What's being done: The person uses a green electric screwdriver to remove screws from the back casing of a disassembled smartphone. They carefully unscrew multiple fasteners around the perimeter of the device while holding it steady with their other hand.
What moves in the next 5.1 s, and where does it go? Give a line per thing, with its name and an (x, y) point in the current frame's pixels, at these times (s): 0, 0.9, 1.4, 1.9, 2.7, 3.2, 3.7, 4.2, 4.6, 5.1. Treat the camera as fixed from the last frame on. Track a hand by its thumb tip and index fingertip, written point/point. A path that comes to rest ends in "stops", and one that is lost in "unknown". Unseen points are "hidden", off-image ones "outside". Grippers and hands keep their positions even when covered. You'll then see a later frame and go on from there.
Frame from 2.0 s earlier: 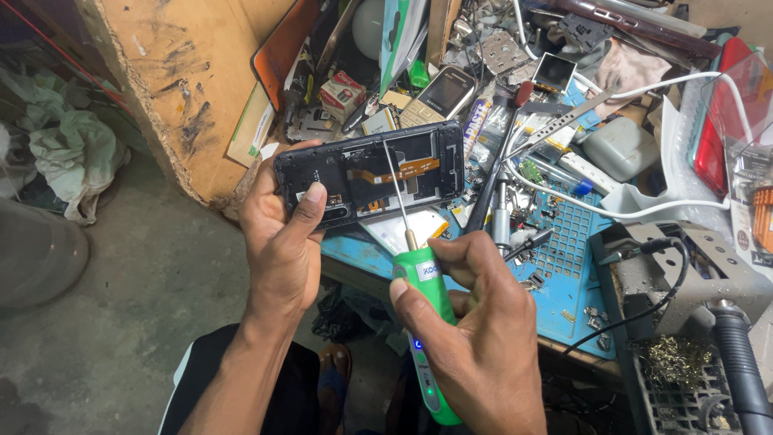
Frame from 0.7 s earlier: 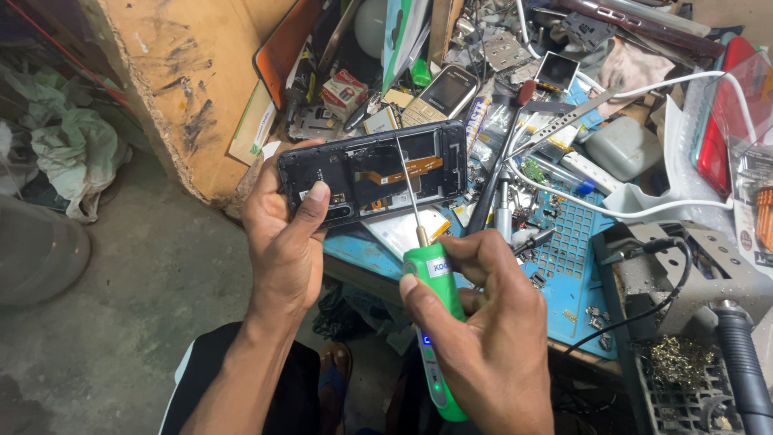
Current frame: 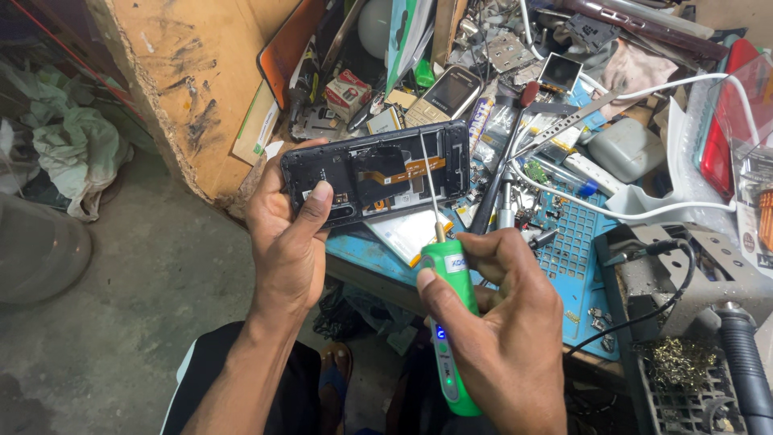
green electric screwdriver: (449, 289) (444, 293) (438, 297) (435, 296) (420, 300) (389, 308) (428, 299) (383, 310) stops
right hand: (431, 276)/(458, 249) (418, 273)/(444, 248) (412, 278)/(438, 253) (410, 279)/(437, 258) (397, 287)/(425, 265) (365, 302)/(393, 273) (401, 284)/(428, 264) (358, 309)/(379, 277) (365, 304)/(394, 272) (359, 308)/(386, 273)

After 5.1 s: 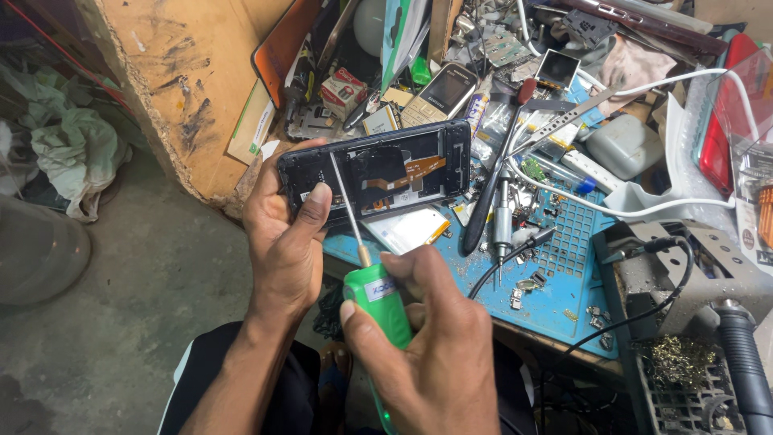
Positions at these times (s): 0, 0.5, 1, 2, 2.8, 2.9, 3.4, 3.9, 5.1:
green electric screwdriver: (379, 308) (374, 309) (384, 308) (373, 310) (372, 311) (376, 310) (366, 313) (356, 318) (356, 319)
right hand: (352, 307)/(380, 272) (346, 308)/(376, 273) (355, 304)/(385, 275) (344, 312)/(373, 276) (339, 311)/(371, 278) (346, 309)/(374, 273) (334, 316)/(364, 278) (325, 323)/(354, 278) (324, 327)/(354, 282)

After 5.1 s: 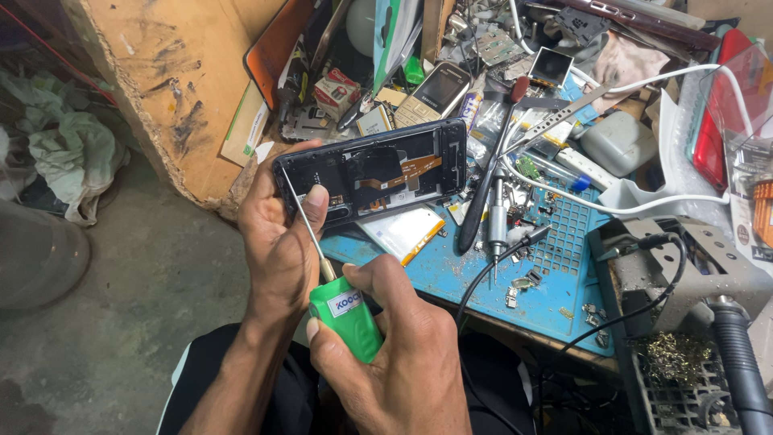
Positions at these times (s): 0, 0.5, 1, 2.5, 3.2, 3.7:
right hand: (317, 329)/(347, 283) (321, 331)/(353, 281) (320, 335)/(353, 284) (322, 334)/(352, 284) (319, 338)/(352, 298) (321, 340)/(354, 292)

